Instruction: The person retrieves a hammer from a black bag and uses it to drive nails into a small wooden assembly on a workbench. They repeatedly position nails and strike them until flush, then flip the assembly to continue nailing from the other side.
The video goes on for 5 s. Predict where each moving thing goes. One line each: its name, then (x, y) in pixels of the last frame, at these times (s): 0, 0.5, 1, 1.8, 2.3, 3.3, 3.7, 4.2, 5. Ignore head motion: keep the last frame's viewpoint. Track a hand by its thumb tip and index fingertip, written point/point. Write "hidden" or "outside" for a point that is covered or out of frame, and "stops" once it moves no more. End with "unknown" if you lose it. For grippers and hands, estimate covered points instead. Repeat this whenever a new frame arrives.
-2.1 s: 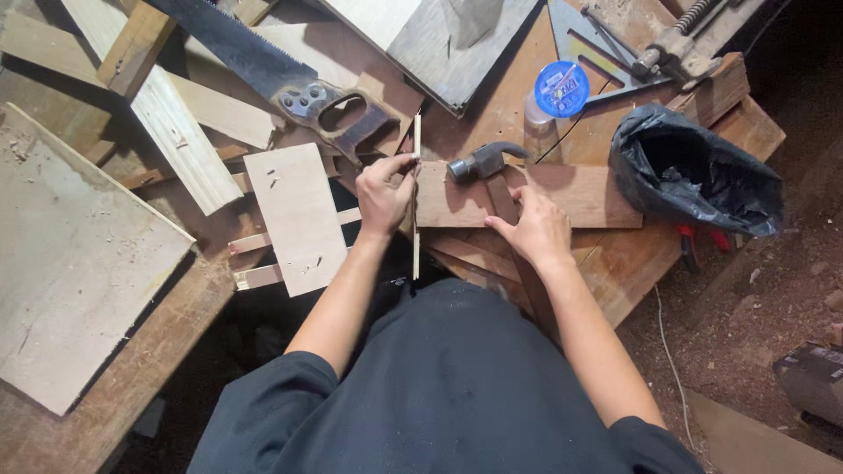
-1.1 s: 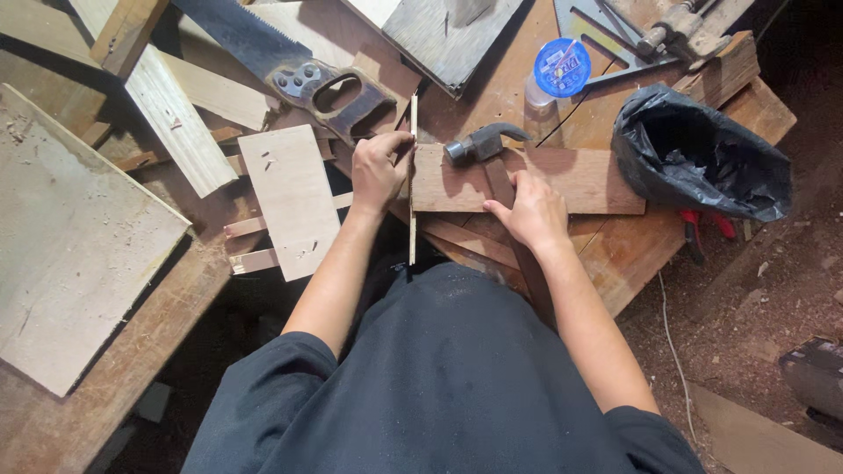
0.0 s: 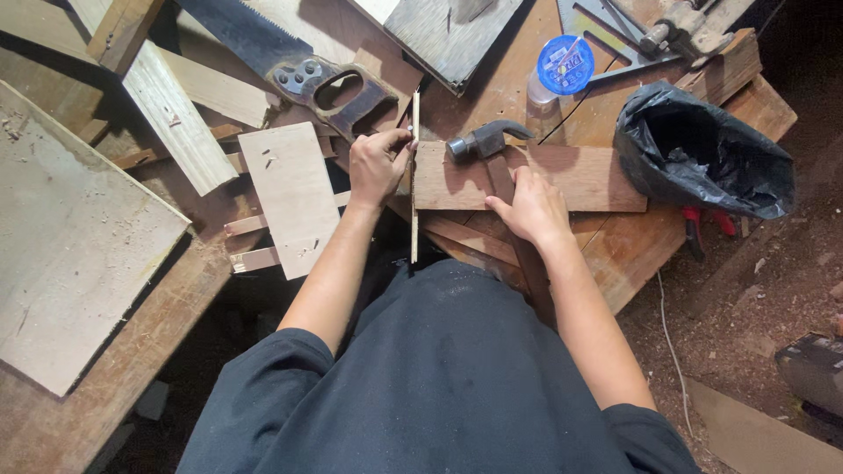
claw hammer with wooden handle: (502, 183) (505, 182) (508, 175) (488, 160) (487, 155) (469, 164) (491, 153) (489, 150) (470, 157)
left hand: (415, 141)/(407, 136) (420, 149)/(417, 136) (419, 153)/(420, 137) (410, 154)/(414, 137) (411, 152)/(410, 138) (426, 163)/(411, 139) (425, 156)/(406, 129) (429, 140)/(425, 132) (427, 145)/(422, 136)
right hand: (488, 200)/(518, 178) (494, 200)/(521, 181) (493, 195)/(509, 165) (482, 184)/(495, 154) (480, 179)/(490, 152) (470, 189)/(478, 157) (488, 178)/(498, 140) (487, 179)/(496, 145) (474, 183)/(475, 143)

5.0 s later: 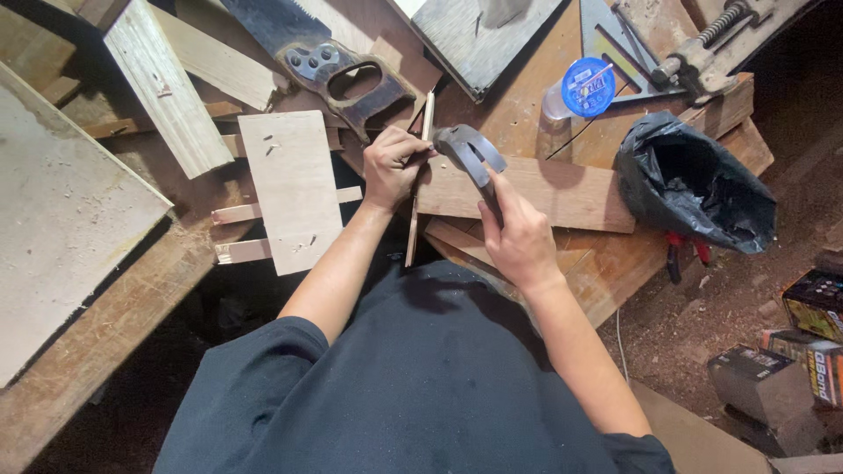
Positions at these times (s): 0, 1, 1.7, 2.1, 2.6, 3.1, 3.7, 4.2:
claw hammer with wooden handle: (481, 178) (509, 178) (525, 174) (529, 172) (536, 173) (532, 174) (521, 175) (532, 167)
thin wooden strip: (420, 180) (415, 185) (422, 183) (420, 185) (433, 183) (436, 176) (438, 165) (449, 167)
reddish wooden plank: (528, 192) (528, 192) (528, 192) (528, 192) (528, 192) (535, 179) (535, 168) (539, 171)
small metal nail: (431, 149) (425, 158) (443, 134) stops
left hand: (430, 151)/(426, 142) (426, 160)/(419, 148) (435, 201)/(407, 162) (426, 237)/(402, 185) (441, 230)/(418, 176) (440, 219)/(424, 170) (452, 216)/(422, 179) (489, 247)/(497, 235)
right hand: (479, 203)/(490, 165) (504, 203)/(521, 171) (521, 192)/(529, 159) (523, 190)/(541, 162) (528, 185)/(546, 166) (511, 194)/(532, 170) (508, 208)/(527, 173) (512, 206)/(533, 166)

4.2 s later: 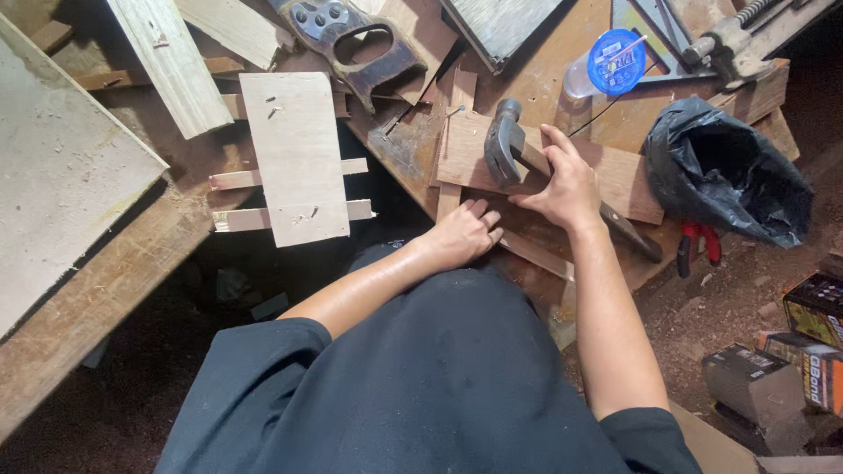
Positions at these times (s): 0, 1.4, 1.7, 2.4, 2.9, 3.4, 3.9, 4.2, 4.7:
left hand: (490, 241)/(498, 229) (444, 208)/(440, 186) (449, 206)/(429, 175) (449, 207)/(429, 163) stops

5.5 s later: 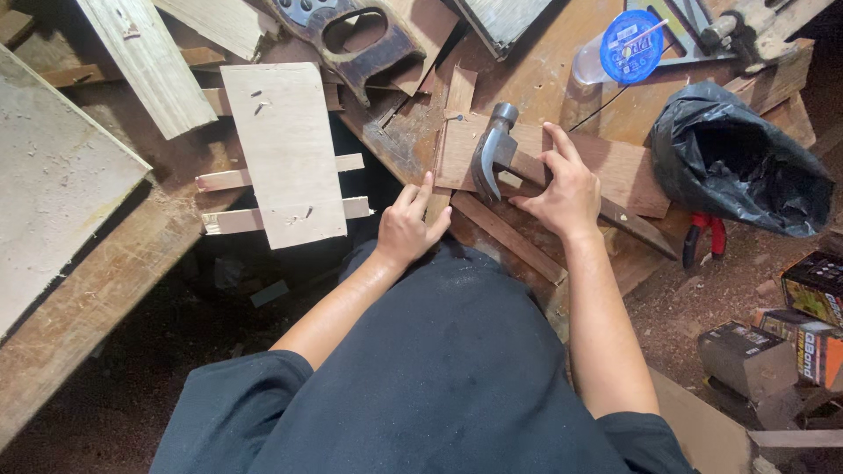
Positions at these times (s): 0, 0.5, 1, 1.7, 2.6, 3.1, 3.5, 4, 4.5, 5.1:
claw hammer with wooden handle: (531, 169) (531, 166) (537, 166) (531, 167) (528, 173) (530, 175) (534, 174) (530, 155) (531, 143) (529, 142)
left hand: (449, 211)/(429, 170) (449, 210)/(427, 172) (451, 211)/(428, 172) (453, 208)/(432, 168) (472, 119)/(467, 109) (474, 121)/(469, 111) (463, 123)/(461, 113) (461, 125)/(458, 114) (461, 134)/(457, 97) (464, 124)/(462, 118)
right hand: (518, 201)/(541, 169) (519, 201)/(541, 170) (521, 200)/(544, 168) (519, 201)/(543, 171) (517, 203)/(542, 172) (517, 205)/(543, 174) (520, 204)/(547, 173) (518, 182)/(530, 170) (490, 185)/(529, 167) (488, 185)/(530, 164)

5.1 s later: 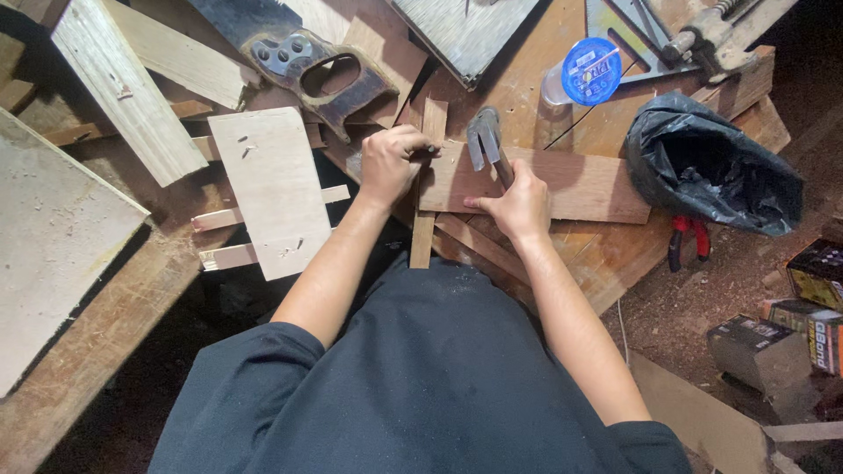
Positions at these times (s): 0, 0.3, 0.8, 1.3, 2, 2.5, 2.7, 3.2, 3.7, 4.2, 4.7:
right hand: (464, 202)/(503, 178) (467, 201)/(505, 177) (469, 202)/(507, 175) (471, 204)/(508, 177) (469, 206)/(506, 177) (469, 205)/(504, 173) (469, 204)/(506, 175) (468, 202)/(506, 174) (469, 199)/(508, 179) (503, 192)/(506, 184) (501, 183)/(512, 155)

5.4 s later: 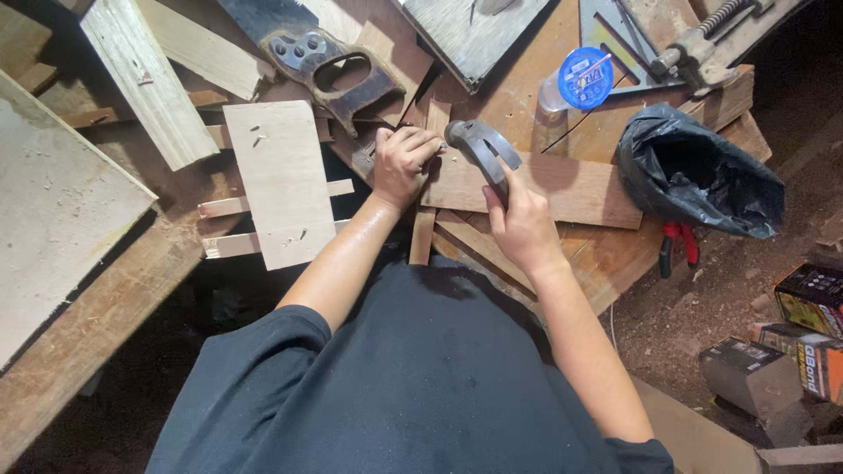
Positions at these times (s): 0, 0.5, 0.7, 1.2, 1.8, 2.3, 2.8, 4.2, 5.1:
claw hammer with wooden handle: (493, 166) (490, 170) (502, 166) (504, 172) (498, 169) (479, 159) (501, 169) (479, 179) (478, 189)
left hand: (434, 152)/(440, 143) (434, 150)/(436, 142) (435, 157)/(428, 133) (428, 168)/(422, 142) (429, 164)/(414, 145) (430, 164)/(412, 147) (431, 164)/(413, 147) (426, 165)/(406, 152) (429, 181)/(408, 159)
right hand: (488, 190)/(500, 160) (478, 191)/(490, 164) (495, 197)/(505, 175) (495, 205)/(512, 175) (491, 198)/(503, 172) (473, 185)/(488, 179) (488, 197)/(501, 176) (469, 202)/(484, 186) (470, 215)/(488, 194)

